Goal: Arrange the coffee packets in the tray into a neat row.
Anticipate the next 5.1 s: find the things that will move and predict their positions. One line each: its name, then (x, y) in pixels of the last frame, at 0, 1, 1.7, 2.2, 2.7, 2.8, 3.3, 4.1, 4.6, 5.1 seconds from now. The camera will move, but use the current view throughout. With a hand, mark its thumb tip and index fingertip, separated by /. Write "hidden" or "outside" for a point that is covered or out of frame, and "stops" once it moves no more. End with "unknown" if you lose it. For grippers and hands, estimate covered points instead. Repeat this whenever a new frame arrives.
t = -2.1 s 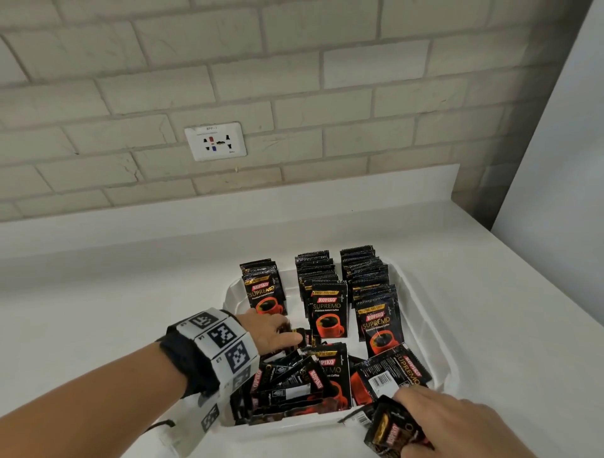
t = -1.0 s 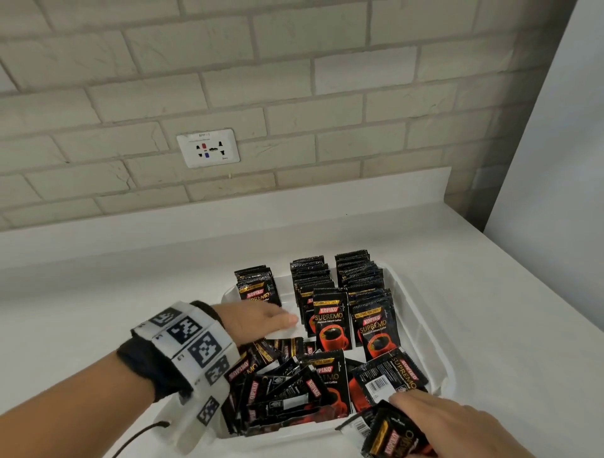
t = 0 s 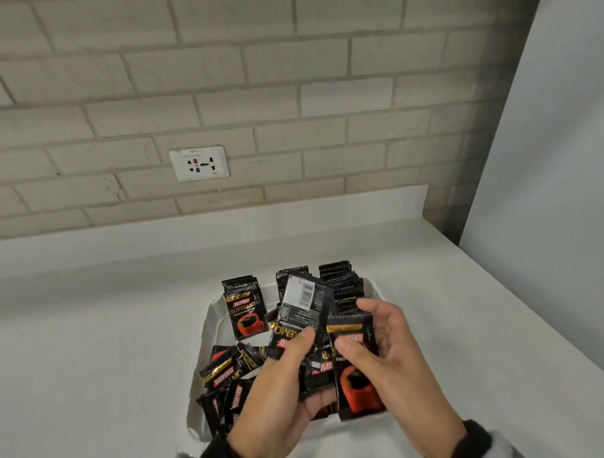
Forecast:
bunch of black coffee packets: (302, 326) (286, 335) (299, 328) (310, 334) (109, 321) (81, 348) (105, 399) (220, 327) (269, 337) (274, 341)
black Kopiko coffee packet: (355, 365) (331, 349) (369, 352) (353, 372) (280, 288) (257, 291) (242, 326) (239, 323) stops
few black Kopiko coffee packets: hidden hidden hidden hidden hidden hidden hidden hidden (322, 342) (347, 314)
left hand: (321, 329)/(337, 321) (323, 345)/(336, 341) (340, 337)/(342, 311) (351, 361)/(344, 333) (148, 318)/(162, 299) (102, 336)/(132, 316) (122, 361)/(152, 361) (256, 337)/(256, 313) (288, 326)/(300, 319) (291, 325)/(313, 332)
right hand: (335, 345)/(351, 306) (352, 361)/(347, 388) (352, 344)/(350, 320) (337, 359)/(349, 287) (276, 275)/(267, 266) (257, 278)/(250, 272) (247, 296)/(244, 298) (242, 313)/(249, 311) (328, 335)/(326, 304) (356, 310)/(348, 303)

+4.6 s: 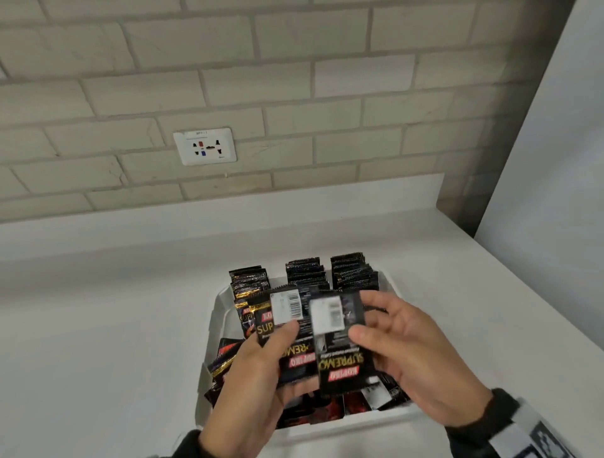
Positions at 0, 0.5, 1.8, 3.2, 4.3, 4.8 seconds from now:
bunch of black coffee packets: (283, 335) (288, 340) (88, 312) (200, 307) (243, 299) (251, 310)
few black Kopiko coffee packets: (340, 342) (373, 316) (262, 284) (250, 318) hidden hidden
left hand: (303, 324)/(316, 317) (309, 325)/(329, 330) (140, 294)/(134, 285) (205, 305)/(213, 298) (253, 320)/(249, 303) (257, 321)/(252, 303)
right hand: (348, 336)/(344, 301) (384, 312)/(373, 303) (263, 269)/(247, 256) (190, 280)/(187, 264) (251, 303)/(252, 287) (238, 291)/(249, 259)

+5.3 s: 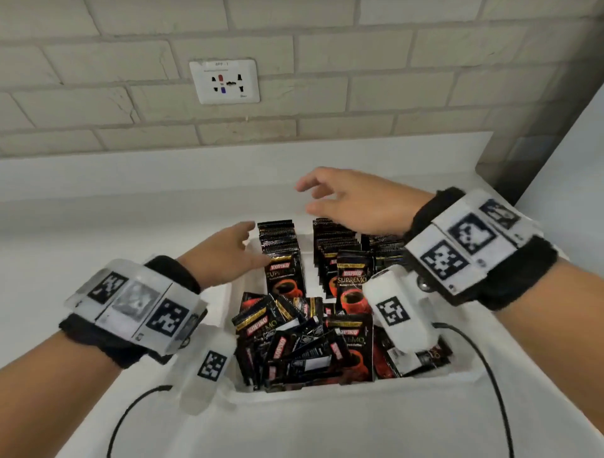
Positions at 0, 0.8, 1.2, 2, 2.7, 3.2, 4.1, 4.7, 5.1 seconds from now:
large bunch of black coffee packets: (412, 357) (412, 357) (394, 355) (383, 354) (355, 300) (272, 390) (263, 390) (310, 302) (304, 304)
black Kopiko coffee packet: (351, 345) (351, 345) (351, 345) (351, 345) (351, 345) (351, 345) (349, 340) (336, 280) (322, 305)
black Kopiko coffee packet: hidden hidden hidden hidden hidden hidden hidden (297, 243) (291, 258)
left hand: (273, 256)/(258, 220) (345, 393)/(356, 350) (310, 403)/(332, 386) (309, 409)/(334, 392) (383, 304)/(371, 259) (289, 389)/(305, 338) (286, 393)/(292, 340) (292, 275)/(293, 235) (317, 287)/(302, 259)
right hand: (305, 202)/(292, 186) (403, 335)/(368, 314) (397, 355)/(375, 329) (377, 358)/(385, 336) (342, 270)/(337, 266) (362, 308)/(344, 305) (342, 337)/(351, 319) (339, 278)/(342, 260) (329, 302)/(344, 257)

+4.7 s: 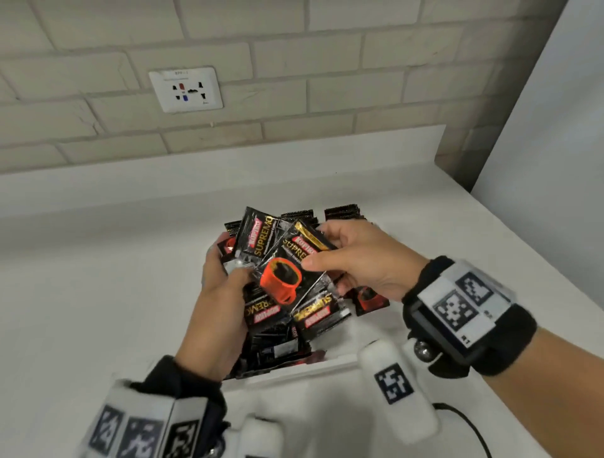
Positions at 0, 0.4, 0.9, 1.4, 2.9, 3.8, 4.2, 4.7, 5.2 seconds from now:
large bunch of black coffee packets: (269, 288) (263, 289) (290, 255) (306, 258) (295, 285) (287, 276) (278, 271) (291, 280) (258, 282)
black Kopiko coffee packet: (291, 264) (277, 289) (302, 259) (332, 274) (320, 300) (336, 303) (341, 294) (351, 319) (386, 227)
black Kopiko coffee packet: (257, 236) (250, 250) (261, 222) (289, 252) (279, 277) (274, 266) (274, 265) (289, 271) (243, 263)
left hand: (255, 267)/(253, 229) (277, 274)/(261, 250) (291, 237)/(253, 208) (315, 255)/(309, 244) (304, 296)/(324, 307) (296, 277)/(302, 264) (297, 270)/(302, 259) (309, 285)/(313, 272) (264, 280)/(269, 268)
right hand: (296, 264)/(298, 248) (287, 287)/(299, 244) (310, 307)/(307, 253) (331, 305)/(322, 243) (299, 299)/(292, 276) (330, 280)/(347, 260) (334, 279)/(336, 245) (329, 302)/(331, 257) (384, 226)/(385, 223)

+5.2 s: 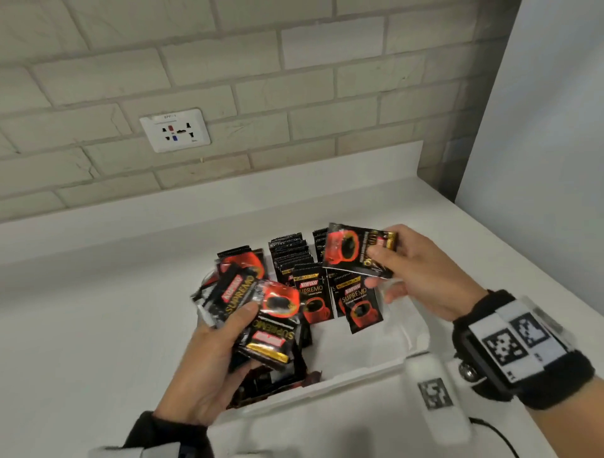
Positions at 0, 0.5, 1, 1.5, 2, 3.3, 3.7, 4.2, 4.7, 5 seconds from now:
large bunch of black coffee packets: (247, 310) (129, 330) (157, 322) (164, 319) (169, 321) (173, 322) (166, 323) (205, 309) (247, 296) (257, 287)
black Kopiko coffee packet: (359, 249) (302, 299) (300, 288) (278, 282) (278, 282) (278, 282) (278, 282) (278, 282) hidden hidden
black Kopiko coffee packet: (273, 324) (168, 338) (193, 334) (200, 332) (205, 334) (207, 337) (201, 340) (236, 327) (315, 289) (330, 265)
black Kopiko coffee packet: (233, 293) (111, 322) (140, 313) (149, 309) (155, 310) (159, 312) (155, 313) (193, 299) (253, 293) (279, 295)
left hand: (254, 307)/(260, 295) (144, 320)/(144, 311) (173, 312)/(175, 310) (177, 313)/(185, 310) (182, 313)/(190, 314) (185, 316)/(190, 314) (181, 318)/(185, 309) (217, 308)/(224, 302) (271, 303)/(276, 281) (288, 295)/(287, 281)
right hand: (365, 246)/(365, 242) (312, 260)/(313, 275) (308, 269)/(298, 269) (285, 306)/(278, 314) (282, 324)/(277, 315) (319, 288)/(314, 301) (305, 309)/(306, 308) (298, 296)/(293, 305) (325, 290)/(329, 276) (325, 286)/(323, 264)

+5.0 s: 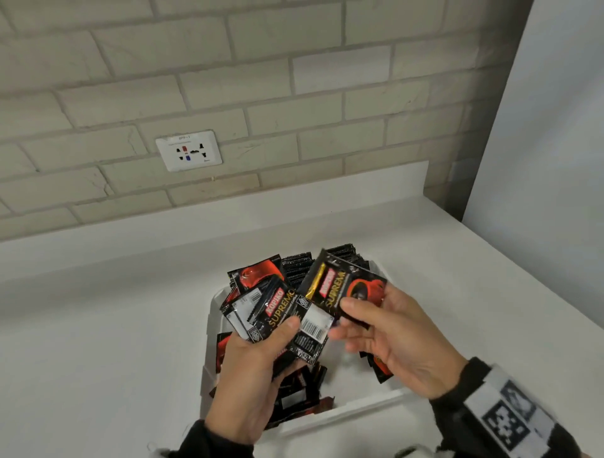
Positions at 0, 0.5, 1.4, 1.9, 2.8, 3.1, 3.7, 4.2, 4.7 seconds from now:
large bunch of black coffee packets: (271, 310) (257, 296) (247, 304) (199, 315) (228, 319) (216, 310) (219, 308) (204, 314) (206, 320)
black Kopiko coffee packet: (343, 287) (346, 278) (296, 320) (318, 306) (313, 321) (315, 333) stops
black Kopiko coffee packet: (293, 317) (277, 302) (244, 315) (226, 321) (252, 328) (266, 302) (279, 327) (313, 297) (313, 312)
left hand: (301, 317)/(301, 304) (283, 310)/(275, 287) (294, 325)/(272, 285) (232, 328)/(224, 303) (259, 334)/(250, 305) (252, 316)/(252, 298) (263, 322)/(265, 298) (239, 323)/(237, 301) (239, 330)/(237, 308)
right hand: (339, 309)/(336, 286) (341, 294)/(348, 267) (292, 298)/(308, 243) (317, 281)/(310, 276) (284, 287)/(287, 280) (274, 313)/(285, 303) (274, 300)/(260, 278) (306, 284)/(297, 274) (299, 298)/(297, 296)

